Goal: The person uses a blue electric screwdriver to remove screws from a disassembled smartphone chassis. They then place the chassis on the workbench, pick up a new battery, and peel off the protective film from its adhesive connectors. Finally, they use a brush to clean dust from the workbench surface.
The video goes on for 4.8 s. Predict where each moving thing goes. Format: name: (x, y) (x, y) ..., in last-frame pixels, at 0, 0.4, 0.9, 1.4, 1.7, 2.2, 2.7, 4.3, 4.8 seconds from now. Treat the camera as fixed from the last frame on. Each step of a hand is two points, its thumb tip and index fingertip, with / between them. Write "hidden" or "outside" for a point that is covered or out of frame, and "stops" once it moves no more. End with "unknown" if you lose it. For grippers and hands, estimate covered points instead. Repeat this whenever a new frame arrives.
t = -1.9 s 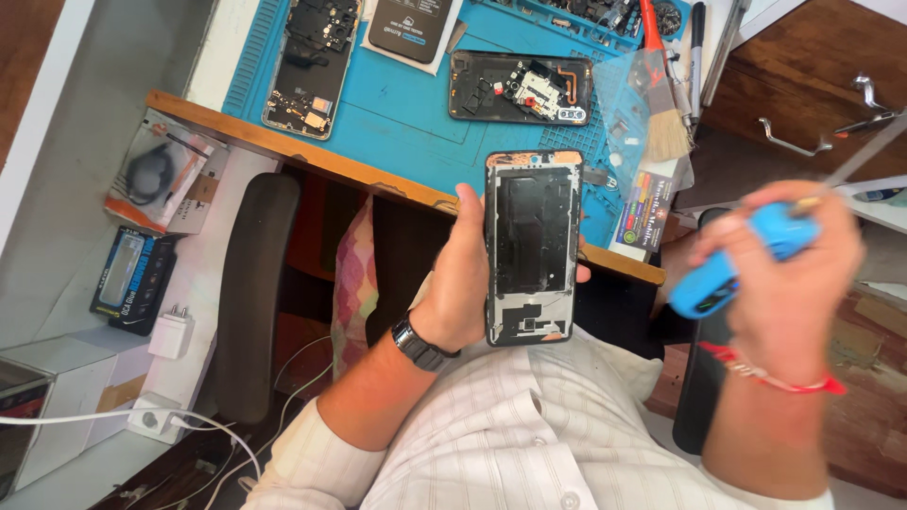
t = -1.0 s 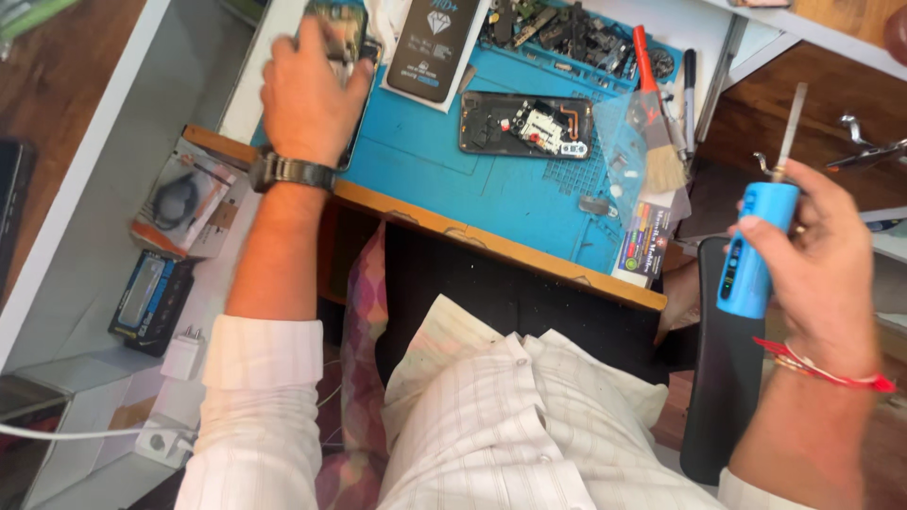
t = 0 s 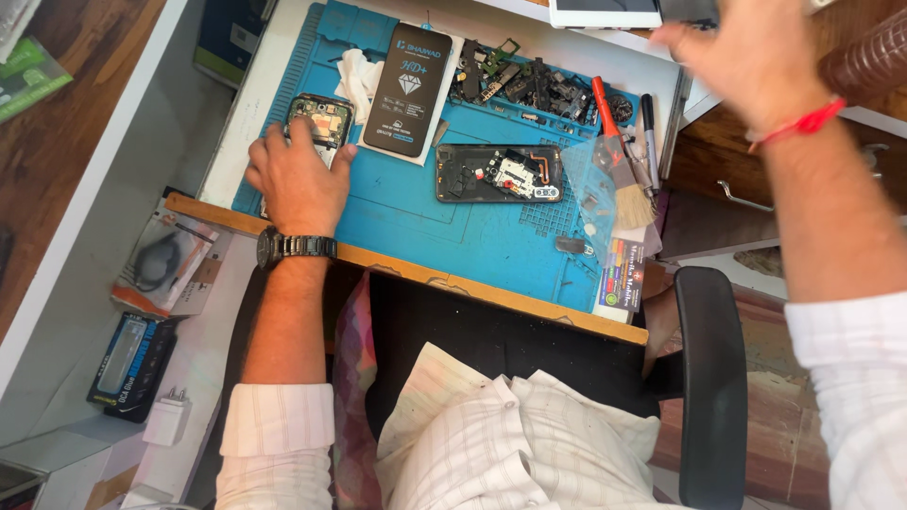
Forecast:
blue electric screwdriver: (736, 120) (746, 24) stops
bare phone chassis frame: (309, 149) (291, 182) (291, 182) (291, 182) (291, 182) (291, 182) (291, 182) hidden hidden
display panel with orange flex circuit: (690, 9) (511, 72) (314, 141) (306, 160) (305, 160) (301, 155) (301, 155) (301, 166) (301, 166)
left hand: (353, 152)/(306, 123) (397, 134)/(372, 120) (292, 127)/(277, 118) (282, 140)/(268, 132) (272, 134)/(268, 131) (328, 183)/(286, 138) (320, 171)/(283, 130) (347, 164)/(336, 169) (476, 258)/(446, 270)
right hand: (656, 51)/outside (720, 29)/(718, 5) (417, 261)/(417, 189) (487, 159)/(491, 124) (523, 161)/(526, 128) (554, 173)/(547, 154) (497, 194)/(496, 184) unknown

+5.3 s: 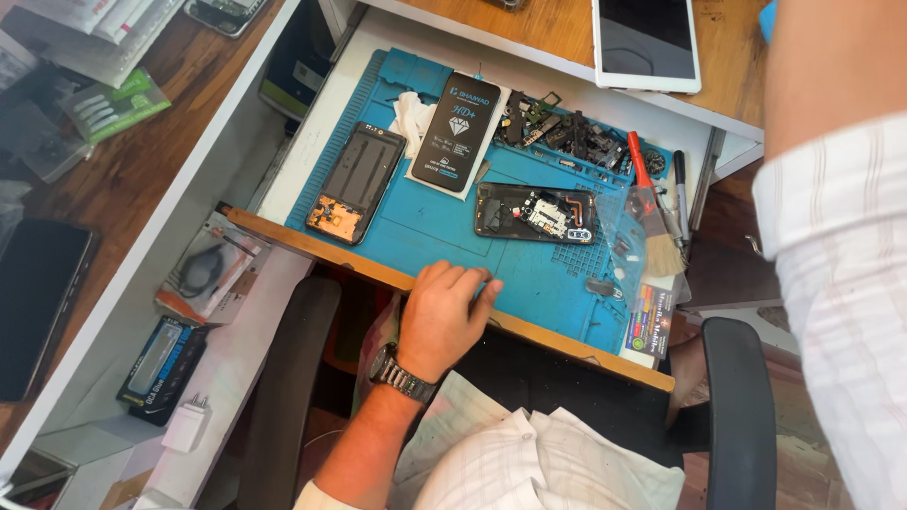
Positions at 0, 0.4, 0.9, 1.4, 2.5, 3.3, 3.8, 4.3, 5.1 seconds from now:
open-backed phone with printed screen protector: (455, 133) (455, 133) (455, 133) (455, 133) (455, 133) (456, 134) (455, 139) (483, 208) (559, 305)
tiny orange flex cable: hidden (558, 185) (553, 276) (559, 284) (548, 262) hidden hidden hidden hidden
left hand: (496, 284)/(485, 279) (489, 258)/(484, 260) (544, 294)/(533, 276) (545, 293)/(540, 282) (534, 267)/(537, 277) (467, 142)/(438, 116) (476, 167)/(438, 103) (467, 179)/(507, 165) (557, 298)/(553, 268)
right hand: outside (609, 121)/(535, 154) (622, 230)/(527, 245) (602, 250)/(533, 252) (631, 199)/(624, 204) (609, 273)/(593, 277) (613, 277)/(597, 281) (617, 298)/(603, 294) (581, 333)/(586, 321)

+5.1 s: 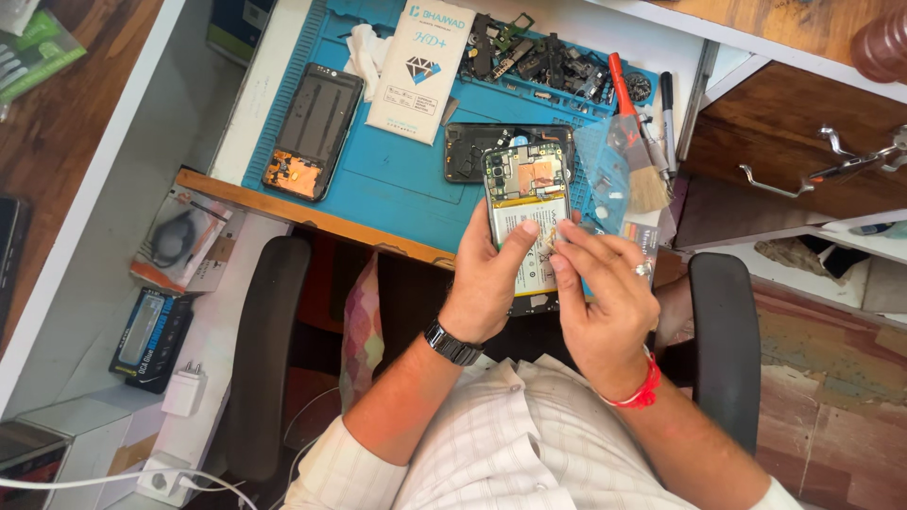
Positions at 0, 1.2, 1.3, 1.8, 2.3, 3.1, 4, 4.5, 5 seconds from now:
open-backed phone with printed screen protector: (533, 227) (551, 273) (549, 283) (559, 298) (561, 300) (554, 312) (553, 313) (557, 317) (561, 312)
left hand: (532, 221)/(529, 190) (524, 256)/(541, 240) (523, 264)/(541, 256) (527, 285)/(542, 280) (529, 288)/(548, 278) (536, 306)/(532, 313) (537, 308)/(533, 310) (536, 303)/(536, 298) (532, 281)/(525, 298)
right hand: (557, 255)/(561, 241) (555, 261)/(581, 190) (553, 271)/(575, 199) (543, 277)/(571, 221) (541, 276)/(569, 219) (549, 291)/(569, 234) (549, 292)/(572, 235) (541, 290)/(567, 238) (551, 283)/(574, 230)

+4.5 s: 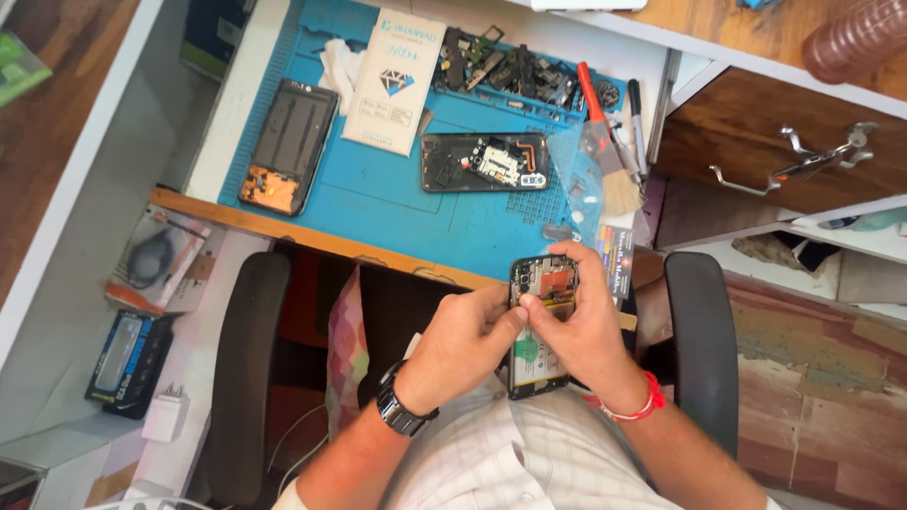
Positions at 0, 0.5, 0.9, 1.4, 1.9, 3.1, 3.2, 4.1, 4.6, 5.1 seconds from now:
open-backed phone with printed screen protector: (543, 326) (543, 320) (536, 323) (532, 327) (537, 325) (543, 284) (543, 284) (541, 288) (538, 286) (532, 271)
left hand: (522, 313)/(522, 308) (518, 291)/(512, 308) (507, 287)/(509, 278) (504, 288)/(508, 279) (505, 290)/(514, 275) (499, 260)/(521, 237) (501, 261)/(521, 237) (532, 293)/(513, 239) (531, 291)/(511, 236) (519, 270)/(493, 222)
right hand: (527, 300)/(550, 248) (537, 293)/(556, 240) (545, 294)/(563, 232) (539, 297)/(557, 231) (546, 297)/(563, 226) (540, 266)/(558, 186) (538, 268)/(557, 186) (554, 248)/(545, 225) (553, 249)/(547, 230) (539, 248)/(555, 200)

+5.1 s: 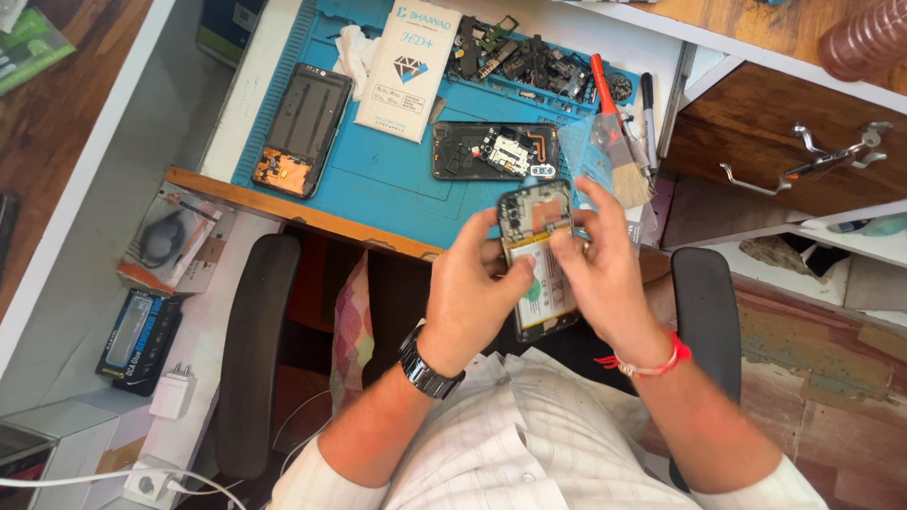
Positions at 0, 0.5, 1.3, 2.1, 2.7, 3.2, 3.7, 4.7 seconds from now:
open-backed phone with printed screen protector: (543, 261) (520, 273) (512, 273) (512, 269) (511, 271) (519, 277) (508, 271) (508, 265)
left hand: (529, 259)/(505, 210) (508, 238)/(470, 166) (516, 242)/(476, 197) (535, 242)/(491, 197) (530, 251)/(485, 198) (532, 255)/(485, 201) (520, 247)/(475, 201) (521, 236)/(480, 197)
right hand: (551, 238)/(569, 190) (542, 310)/(519, 257) (532, 288)/(539, 256) (537, 280)/(543, 248) (531, 294)/(541, 265) (546, 274)/(540, 269) (531, 266)/(530, 262) (527, 256)/(526, 254)

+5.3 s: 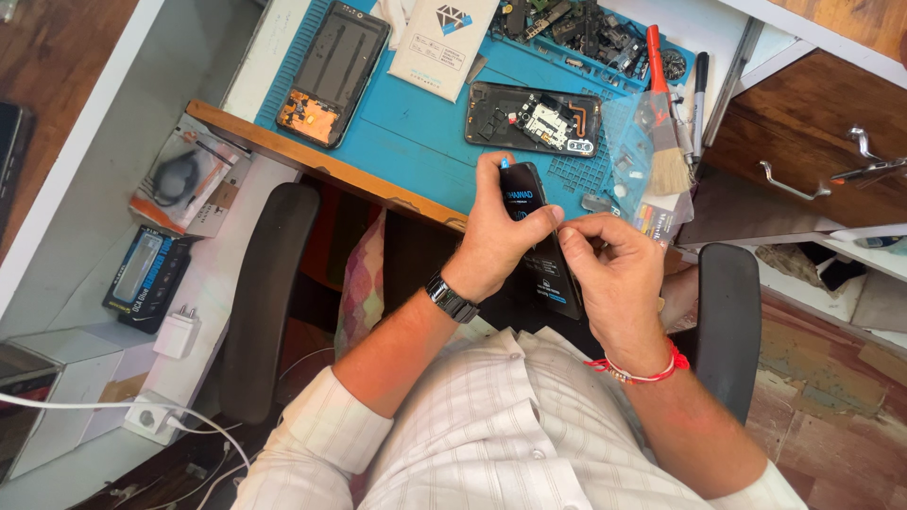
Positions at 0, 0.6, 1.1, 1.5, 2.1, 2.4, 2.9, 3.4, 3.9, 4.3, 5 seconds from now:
open-backed phone with printed screen protector: (539, 239) (541, 240) (540, 240) (540, 240) (540, 240) (541, 240) (541, 240) (541, 238) (561, 209) (525, 176) (486, 138)
left hand: (557, 212)/(519, 167) (560, 211)/(520, 166) (560, 212)/(520, 166) (560, 210)/(520, 166) (560, 211)/(523, 168) (560, 210)/(523, 167) (560, 211)/(523, 166) (562, 206)/(522, 163) (487, 159)/(521, 149) (471, 141)/(564, 157) (435, 100)/(526, 117)

